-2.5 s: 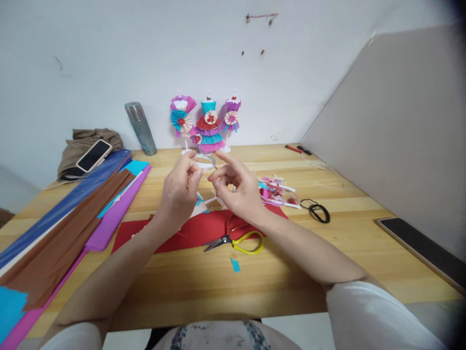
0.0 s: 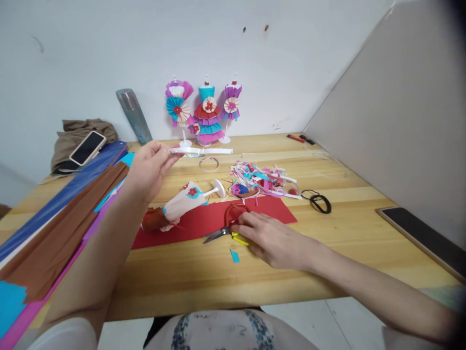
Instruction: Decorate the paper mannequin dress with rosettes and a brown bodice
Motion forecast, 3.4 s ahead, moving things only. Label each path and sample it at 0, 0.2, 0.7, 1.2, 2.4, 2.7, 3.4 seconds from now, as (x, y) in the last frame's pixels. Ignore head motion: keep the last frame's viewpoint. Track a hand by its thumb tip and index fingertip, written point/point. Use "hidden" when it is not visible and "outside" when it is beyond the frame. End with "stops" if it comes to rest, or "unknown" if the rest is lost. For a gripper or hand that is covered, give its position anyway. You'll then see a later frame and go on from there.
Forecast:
scissors with yellow and red handles: (230, 231) (231, 233) (231, 234) (240, 185) (238, 224) (240, 230) (236, 229)
white double-sided tape roll: (191, 152) (189, 153) (188, 153) (192, 152) (194, 150) (205, 158) (216, 170)
left hand: (169, 146)/(167, 154) (168, 146)/(165, 153) (169, 146)/(165, 154) (173, 149)/(172, 155) (173, 146)/(171, 154) (182, 150)/(183, 158) (195, 155)/(191, 162)
right hand: (252, 242)/(232, 232) (254, 242)/(234, 235) (246, 229)/(225, 221) (228, 192)/(230, 189) (242, 229)/(238, 219) (246, 235)/(230, 213) (231, 175)/(230, 187)

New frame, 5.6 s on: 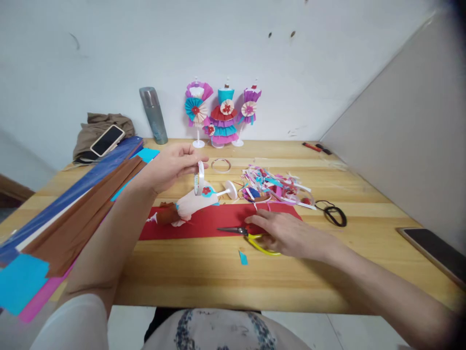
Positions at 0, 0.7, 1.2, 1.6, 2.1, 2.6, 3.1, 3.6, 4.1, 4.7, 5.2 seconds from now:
scissors with yellow and red handles: hidden (254, 188) (245, 190) (243, 194) (233, 229) (240, 205) (249, 200) (235, 242) stops
white double-sided tape roll: (199, 178) (212, 185) (213, 185) (205, 183) (196, 181) (206, 195) (196, 189) (188, 169) (196, 168) (188, 177) (192, 182)
left hand: (210, 157)/(197, 161) (223, 168)/(212, 171) (228, 165)/(215, 167) unknown

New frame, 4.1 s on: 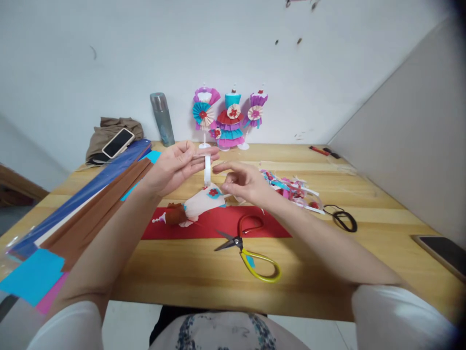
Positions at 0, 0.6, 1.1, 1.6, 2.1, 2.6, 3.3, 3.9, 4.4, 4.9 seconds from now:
white double-sided tape roll: (208, 169) (195, 179) (199, 184) stops
short strip of white tape: hidden hidden (179, 160) (182, 166) (174, 176) (174, 195) (179, 205) (176, 211) stops
left hand: (202, 151)/(192, 158) (179, 160)/(168, 164) (177, 159)/(173, 167) (182, 165)/(177, 171) (173, 175)/(169, 182) (167, 193)/(169, 195) (164, 222)/(175, 222) (165, 218)/(174, 215) (168, 219)/(172, 221) (169, 217)/(171, 220)
right hand: (218, 188)/(213, 176) (207, 175)/(195, 179) (188, 169)/(183, 161) (191, 166)/(189, 164) (176, 174)/(184, 179) (182, 191)/(188, 196) (186, 195)/(190, 200) (187, 203)/(191, 210) (190, 202)/(192, 210) (185, 204)/(190, 211)

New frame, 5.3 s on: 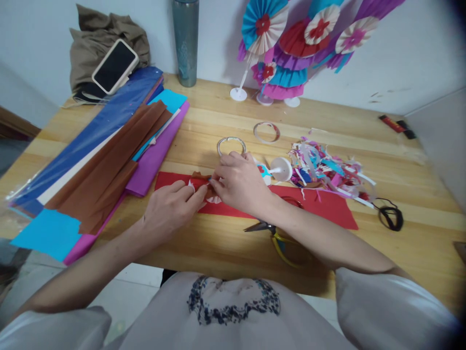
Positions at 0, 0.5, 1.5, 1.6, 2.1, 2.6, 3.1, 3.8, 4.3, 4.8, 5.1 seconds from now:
left hand: (201, 195)/(204, 188) (206, 195)/(201, 192) (198, 194)/(200, 194) (198, 194)/(200, 194) (198, 194)/(201, 192) (200, 196)/(201, 192) (204, 196)/(202, 194) (198, 197)/(197, 197) (198, 196)/(198, 198) (197, 197)/(200, 193) (198, 197)/(199, 194)
right hand: (212, 178)/(217, 184) (212, 178)/(217, 184) (225, 171)/(218, 180) (225, 179)/(215, 188) (221, 178)/(216, 184) (209, 171)/(207, 176) (211, 176)/(211, 186) (215, 190)/(216, 192) (243, 165)/(227, 162) (281, 171)/(268, 175) (274, 174)/(266, 183)

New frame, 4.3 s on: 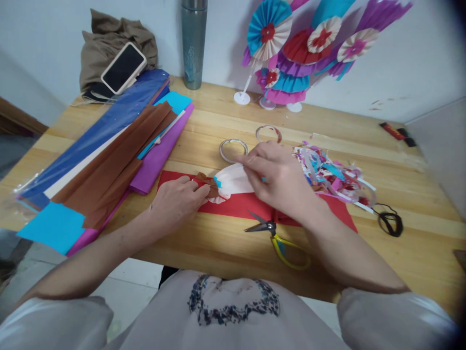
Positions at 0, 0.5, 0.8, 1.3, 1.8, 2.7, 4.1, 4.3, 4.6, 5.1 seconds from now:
white double-sided tape roll: (234, 151) (234, 151) (234, 151) (234, 151) (234, 151) (234, 151) hidden (206, 168) (214, 169) (221, 172)
mini mannequin with brown bodice and white paper skirt: (229, 181) (229, 181) (229, 181) (229, 181) (229, 181) (231, 179) (253, 148) (247, 157) (279, 148) (360, 146)
left hand: (201, 195)/(201, 197) (199, 196)/(202, 193) (201, 196)/(201, 193) (203, 194)/(204, 190) (202, 196)/(209, 190) (175, 178)/(177, 162) (235, 57)/(248, 67) (283, 88)/(281, 55) (303, 101)/(305, 90) (302, 88)/(308, 80)
right hand: (246, 165)/(230, 162) (283, 173)/(269, 177) (276, 176)/(268, 184) (219, 187)/(209, 178) (217, 191)/(212, 190) (278, 173)/(265, 175) (233, 180)/(235, 176) (230, 182)/(235, 179) (232, 179)/(238, 176) (347, 113)/(340, 91)

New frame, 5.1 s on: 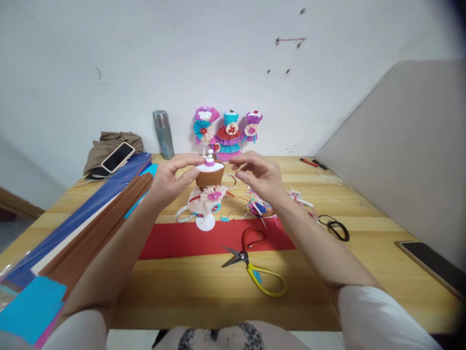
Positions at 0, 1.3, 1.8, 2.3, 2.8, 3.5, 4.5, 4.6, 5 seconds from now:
white double-sided tape roll: (186, 215) (186, 214) (187, 215) (186, 215) (186, 215) (187, 217) (186, 216) (184, 220) (219, 230)
left hand: (200, 170)/(206, 165) (203, 177)/(209, 168) (201, 176)/(210, 167) (199, 170)/(208, 170) (197, 171)/(207, 172) (200, 174)/(210, 175) (198, 160)/(202, 157) (190, 156)/(196, 152) (190, 159)/(194, 151)
right hand: (234, 172)/(229, 163) (222, 169)/(217, 169) (220, 169)/(217, 168) (224, 166)/(219, 167) (226, 162)/(218, 164) (231, 172)/(222, 167) (197, 156)/(203, 158) (200, 156)/(203, 156) (205, 152)/(205, 148)

